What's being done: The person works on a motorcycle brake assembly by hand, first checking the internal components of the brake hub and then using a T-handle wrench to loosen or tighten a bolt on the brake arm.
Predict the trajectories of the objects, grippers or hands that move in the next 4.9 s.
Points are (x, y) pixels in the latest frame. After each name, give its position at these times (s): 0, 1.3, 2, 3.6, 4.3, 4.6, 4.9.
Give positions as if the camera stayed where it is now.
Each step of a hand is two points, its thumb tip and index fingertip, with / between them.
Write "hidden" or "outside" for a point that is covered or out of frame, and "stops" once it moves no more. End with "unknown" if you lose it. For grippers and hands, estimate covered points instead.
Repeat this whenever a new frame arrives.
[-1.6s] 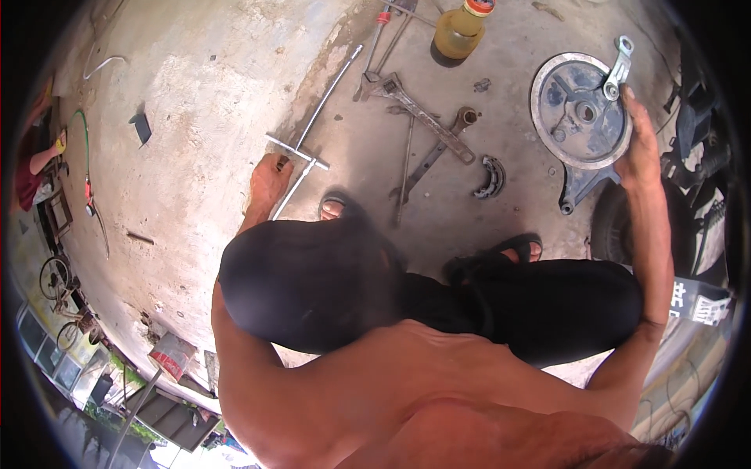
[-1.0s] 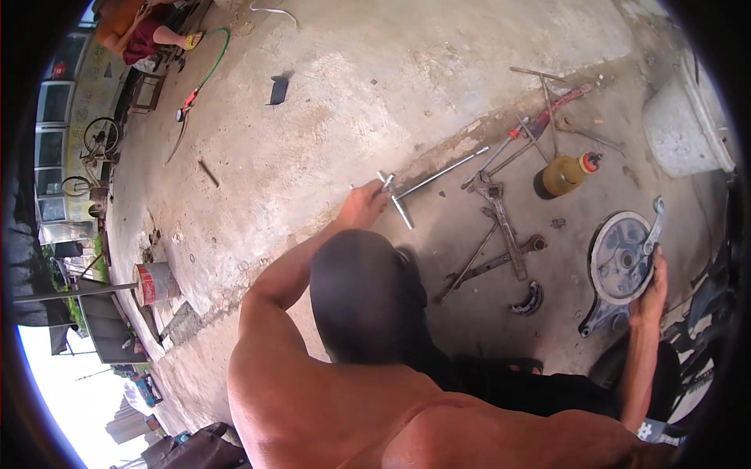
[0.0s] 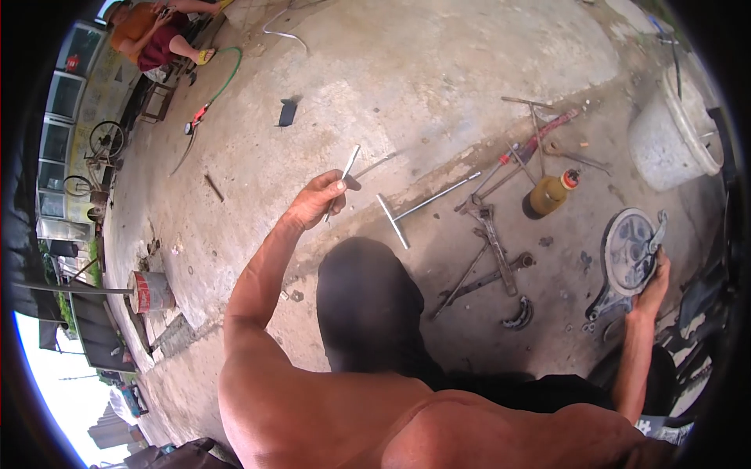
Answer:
round metal drum brake plate with lever arm: (630, 252) (649, 248) (651, 242) (627, 257) (618, 262) stops
chrome T-handle socket wrench: (346, 179) (606, 214) (612, 234) (607, 217) (612, 220) (622, 226) (603, 228)
left hand: (341, 175)/(357, 185) (525, 160)/(540, 169) (543, 219)/(554, 204) (554, 187)/(568, 112) (547, 170)/(561, 152) (555, 176)/(592, 144) (540, 194)/(566, 171)
right hand: (661, 253)/(652, 241) (667, 252)/(665, 240) (663, 246)/(670, 237) (646, 247)/(641, 244) (637, 249)/(632, 251) stops

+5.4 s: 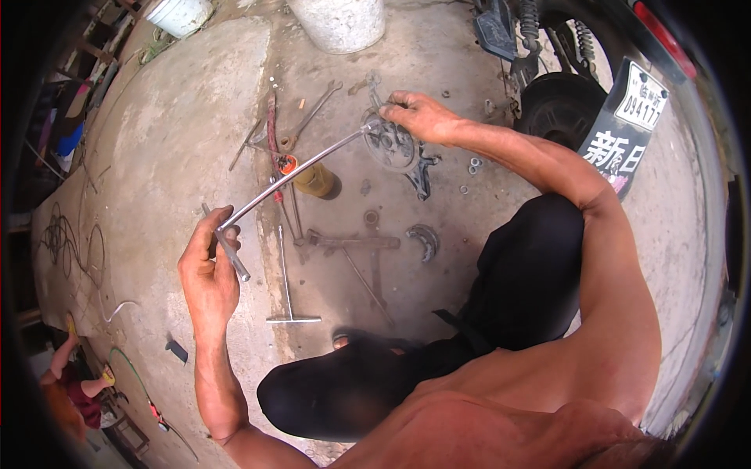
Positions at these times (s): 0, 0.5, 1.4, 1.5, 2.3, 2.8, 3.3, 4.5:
round metal drum brake plate with lever arm: (391, 142) (395, 149) (398, 144) (399, 140) (396, 135) (406, 140) (408, 134) (390, 124)
chrome T-handle socket wrench: (289, 177) (296, 185) (304, 185) (304, 184) (313, 180) (336, 186) (323, 170) (335, 228)
left hand: (231, 235)/(225, 210) (239, 250)/(237, 221) (260, 237)/(251, 214) (261, 232)/(248, 215) (253, 248)/(261, 218) (282, 257)/(304, 221) (258, 218)/(252, 174) (330, 231)/(335, 225)
right hand: (382, 109)/(389, 108) (384, 116)/(387, 120) (384, 105)/(392, 108) (387, 105)/(395, 108) (388, 87)/(392, 93) (393, 91)/(399, 106) (393, 97)/(404, 110) (381, 84)/(376, 103)

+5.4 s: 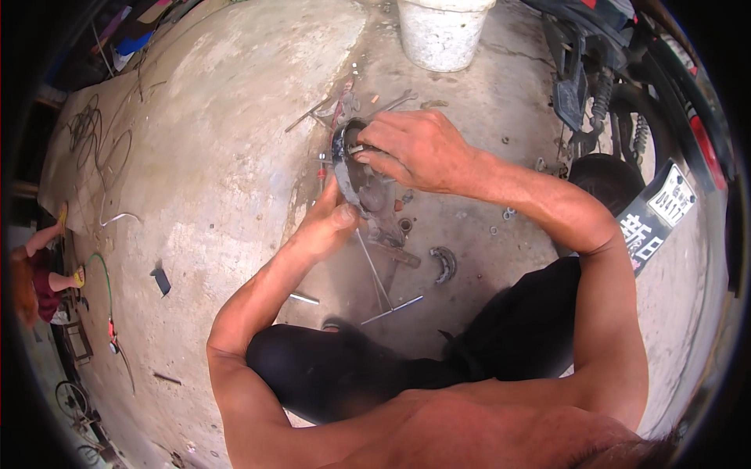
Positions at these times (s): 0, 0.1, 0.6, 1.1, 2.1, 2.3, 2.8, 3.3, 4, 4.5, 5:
round metal drum brake plate with lever arm: (356, 170) (357, 171) (376, 154) (455, 116) (432, 112) (420, 111) (403, 98) (404, 98) (398, 109) (388, 117) (384, 132)
left hand: (347, 210)/(369, 157) (349, 209)/(371, 160) (365, 158)/(385, 153) (392, 95)/(376, 65) (434, 150)/(414, 93) (425, 150)/(393, 72) (397, 119)/(383, 85) (400, 118)/(391, 85) (367, 74)/(368, 96) (347, 79)/(345, 104) (346, 94)/(338, 110)
right hand: (367, 159)/(369, 141) (367, 157)/(371, 143) (393, 172)/(383, 116) (508, 65)/(442, 103) (446, 85)/(416, 110) (430, 95)/(408, 127) (405, 152)/(414, 90) (398, 153)/(410, 83) (439, 98)/(396, 133) (432, 143)/(393, 170) (425, 183)/(416, 194)

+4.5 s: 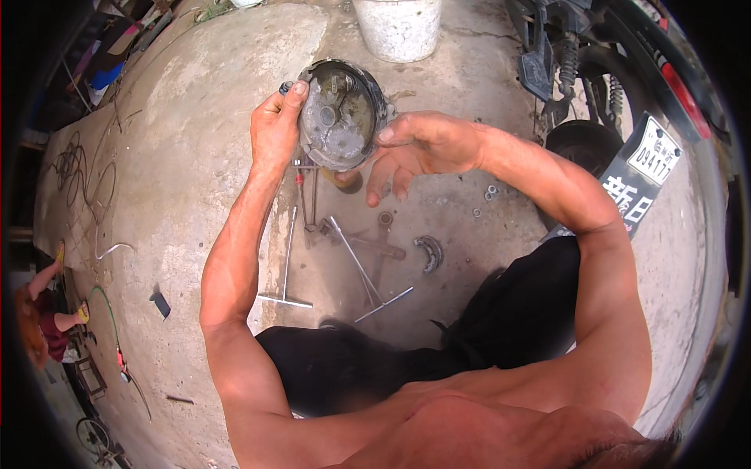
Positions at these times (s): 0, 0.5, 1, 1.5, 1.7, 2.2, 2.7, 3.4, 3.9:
round metal drum brake plate with lever arm: (340, 115) (339, 130) (333, 160) (352, 163) (354, 157) (358, 157) (433, 160) (421, 180) (422, 173)
chrome T-handle socket wrench: (358, 263) (358, 263) (358, 263) (358, 263) (358, 263) (358, 263) (358, 263) (356, 263) (302, 254)
left hand: (300, 85)/(303, 108) (300, 99)/(297, 116) (308, 121)/(311, 134) (373, 161)/(376, 193) (391, 171)/(385, 206) (402, 197)/(409, 210) (354, 239)/(344, 240) (364, 275)/(358, 265) (295, 225)/(327, 233)
right hand: (377, 133)/(348, 165) (381, 173)/(376, 185) (383, 121)/(367, 123) (378, 79)/(379, 97) (389, 121)/(366, 108) (376, 154)/(358, 125) (440, 150)/(433, 141) (430, 168)/(420, 153) (431, 162)/(422, 151)

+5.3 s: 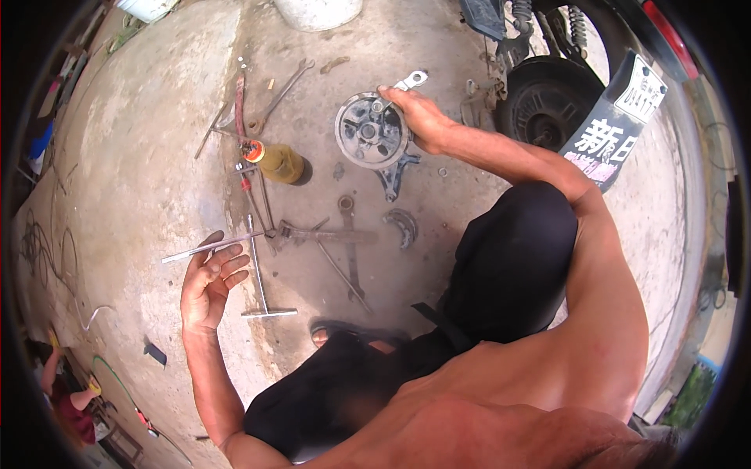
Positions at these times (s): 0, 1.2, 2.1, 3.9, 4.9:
round metal drum brake plate with lever arm: (372, 130) (372, 129) (385, 137) (369, 98) (380, 106)
chrome T-handle socket wrench: (235, 240) (282, 201) (315, 185) (214, 277) (241, 166)
left hand: (209, 259)/(218, 236) (204, 273)/(211, 244) (270, 240)/(274, 223) (240, 188)/(305, 243) (223, 116)/(238, 146)
right hand: (381, 88)/(371, 103) (377, 87)/(372, 101) (376, 101)/(384, 110) (384, 58)/(375, 67) (390, 70)/(381, 77)

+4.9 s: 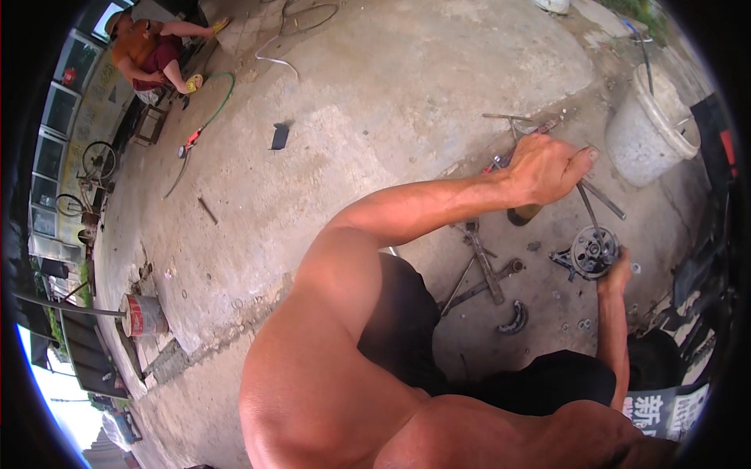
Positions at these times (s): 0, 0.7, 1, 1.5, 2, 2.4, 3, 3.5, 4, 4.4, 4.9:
round metal drum brake plate with lever arm: (594, 252) (615, 245) (610, 243) (600, 251) (602, 251) (594, 264) (599, 257) (593, 261) (595, 261) (606, 259) (603, 260)
chrome T-handle socket wrench: (584, 199) (567, 206) (572, 204) (598, 234) (589, 214) (572, 234) (569, 226) (571, 214) (578, 217) (569, 224) (580, 233)
left hand: (586, 160)/(562, 175) (550, 160)/(555, 192) (550, 155)/(555, 180) (558, 201)/(574, 179) (546, 178)/(569, 152) (552, 219)/(536, 214) (560, 200)/(536, 204) (554, 183)/(556, 166) (547, 201)/(573, 177) (548, 182)/(540, 209) (547, 227)/(573, 195)
right hand: (622, 244)/(613, 240) (638, 248)/(634, 244) (634, 242)/(630, 238) (630, 243)/(616, 240) (630, 243)/(617, 240) (624, 254)/(615, 254) (625, 250)/(618, 248) (620, 250)/(612, 250) (624, 250)/(614, 248) (629, 253)/(623, 252) (630, 252)/(621, 249)

